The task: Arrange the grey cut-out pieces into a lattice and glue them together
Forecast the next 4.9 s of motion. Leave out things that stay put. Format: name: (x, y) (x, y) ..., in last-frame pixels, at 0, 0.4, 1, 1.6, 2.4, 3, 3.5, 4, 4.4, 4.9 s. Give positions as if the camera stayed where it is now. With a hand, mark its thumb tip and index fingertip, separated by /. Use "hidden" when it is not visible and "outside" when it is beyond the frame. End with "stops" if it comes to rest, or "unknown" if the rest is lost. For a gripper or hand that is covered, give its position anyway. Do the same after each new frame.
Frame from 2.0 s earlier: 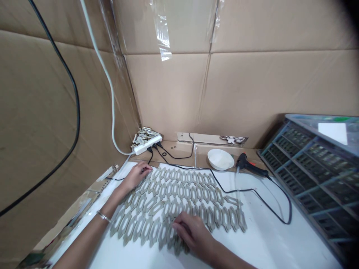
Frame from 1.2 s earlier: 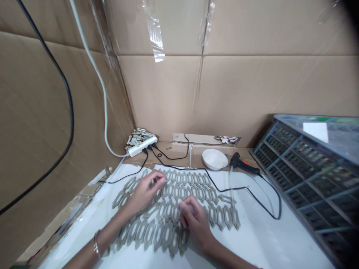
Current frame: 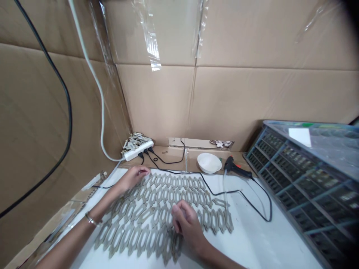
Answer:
handful of small white translucent pieces: (181, 214) hidden hidden (185, 206) (179, 210) (183, 210) (182, 212) (180, 210) (168, 174) (171, 165)
left hand: (149, 172)/(151, 174) (149, 174)/(150, 176) (149, 176)/(150, 175) (180, 205)/(177, 200) (173, 203)/(169, 204) (155, 175)/(154, 175) (154, 174)/(154, 176) (155, 176)/(157, 169) (163, 166)/(162, 168) (156, 162)/(155, 165)
right hand: (174, 205)/(176, 217) (171, 212)/(174, 225) (171, 212)/(174, 225) (182, 198)/(182, 204) (173, 205)/(171, 203) (176, 204)/(173, 209) (175, 209)/(172, 212) (174, 205)/(171, 209) (160, 169)/(162, 171) (163, 160)/(166, 162)

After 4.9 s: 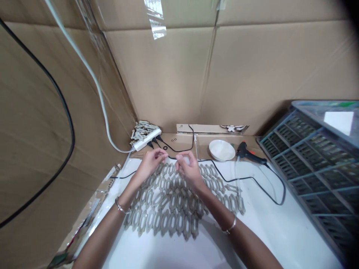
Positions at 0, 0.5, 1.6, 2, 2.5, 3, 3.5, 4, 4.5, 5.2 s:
handful of small white translucent pieces: (186, 160) (198, 158) (190, 164) (188, 166) (197, 159) (195, 163) (197, 164) (195, 161) (198, 160) (203, 162)
left hand: (169, 155)/(167, 157) (173, 166)/(172, 167) (184, 159)/(180, 162) (183, 161)/(178, 163) (178, 159)/(176, 162) (177, 165)/(177, 166) (176, 166)/(177, 166) (181, 157)/(181, 160) (180, 159)/(179, 159) (184, 166)/(184, 168)
right hand: (178, 155)/(180, 156) (191, 151)/(192, 152) (180, 163)/(184, 167) (176, 166)/(182, 169) (187, 154)/(191, 161) (192, 156)/(189, 157) (191, 155)/(189, 158) (185, 159)/(190, 164) (191, 153)/(189, 160) (197, 155)/(193, 155)

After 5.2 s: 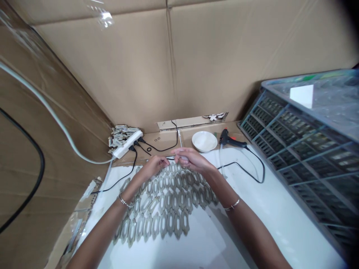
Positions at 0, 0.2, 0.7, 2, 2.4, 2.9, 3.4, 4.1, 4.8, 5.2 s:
handful of small white translucent pieces: (183, 158) (184, 159) (183, 159) (189, 148) (190, 148) (187, 151) (187, 149) (188, 156) (190, 148) (191, 149)
left hand: (169, 165)/(170, 166) (170, 165)/(170, 167) (170, 164)/(170, 162) (176, 167)/(175, 169) (177, 168)/(175, 163) (176, 150)/(176, 154) (175, 151)/(173, 151) (181, 165)/(180, 166) (181, 147)/(180, 148) (185, 152)/(181, 149)
right hand: (177, 153)/(173, 153) (177, 152)/(173, 153) (176, 152)/(177, 154) (181, 145)/(183, 148) (179, 145)/(183, 150) (174, 152)/(182, 154) (176, 148)/(181, 153) (183, 149)/(181, 147) (182, 148)/(185, 152) (182, 150)/(186, 153)

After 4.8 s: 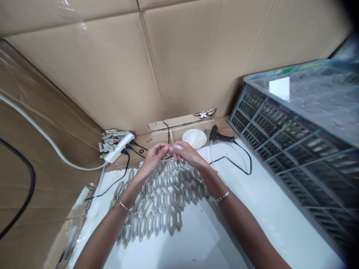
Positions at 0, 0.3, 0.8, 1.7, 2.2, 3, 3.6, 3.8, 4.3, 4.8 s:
handful of small white translucent pieces: (178, 147) (179, 148) (181, 146) (186, 142) (186, 143) (187, 148) (198, 143) (200, 142) (201, 142) (198, 145)
left hand: (169, 147)/(169, 148) (172, 152)/(171, 148) (170, 151)/(168, 148) (176, 160)/(176, 161) (175, 163)/(178, 161) (182, 147)/(179, 148) (184, 159)/(181, 159) (184, 160)/(182, 161) (183, 161)/(181, 161) (187, 146)/(185, 148)
right hand: (170, 148)/(174, 151) (171, 150)/(174, 152) (172, 144)/(176, 148) (176, 139)/(181, 145) (177, 139)/(180, 145) (179, 149)/(183, 149) (188, 144)/(192, 147) (190, 142)/(194, 146) (190, 142)/(195, 145) (188, 147)/(193, 150)

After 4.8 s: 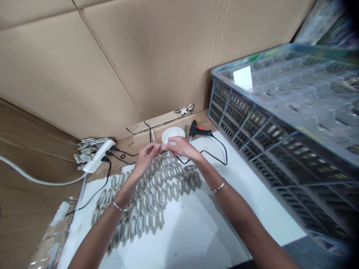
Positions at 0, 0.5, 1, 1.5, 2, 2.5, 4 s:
handful of small white translucent pieces: (172, 143) (175, 142) (179, 143) (178, 139) (174, 144) (183, 138) (179, 140)
left hand: (161, 146)/(162, 148) (166, 151)/(164, 152) (169, 158)/(168, 159) (170, 158)/(168, 156) (169, 146)/(166, 146) (171, 152)/(169, 153) (171, 152)/(170, 151)
right hand: (161, 147)/(168, 150) (163, 146)/(171, 147) (173, 140)/(170, 140) (170, 140)/(172, 141) (167, 148)/(169, 148) (174, 140)/(178, 140) (172, 140)/(173, 139)

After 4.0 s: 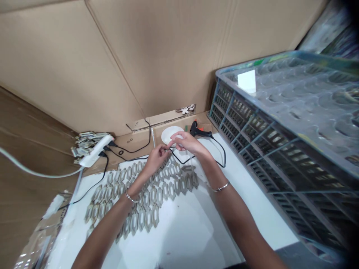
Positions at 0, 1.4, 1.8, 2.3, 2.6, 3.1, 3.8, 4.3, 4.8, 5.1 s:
handful of small white translucent pieces: (179, 139) (204, 162) (202, 166) (201, 166) (201, 166) (202, 163) (178, 189) (190, 182) (200, 175) (202, 176)
left hand: (170, 151)/(168, 150) (186, 166)/(185, 164) (185, 166)/(186, 166) (187, 166)/(187, 166) (188, 167)/(187, 168) (174, 164)/(176, 164) (171, 195)/(170, 194) (170, 175)/(166, 172) (178, 168)/(177, 166) (180, 167)/(179, 166)
right hand: (172, 139)/(173, 138) (197, 164)/(198, 166) (195, 168)/(194, 167) (195, 168)/(195, 168) (195, 168)/(195, 168) (193, 163)/(197, 163) (168, 196)/(175, 193) (183, 177)/(182, 179) (193, 166)/(192, 170) (194, 167)/(194, 169)

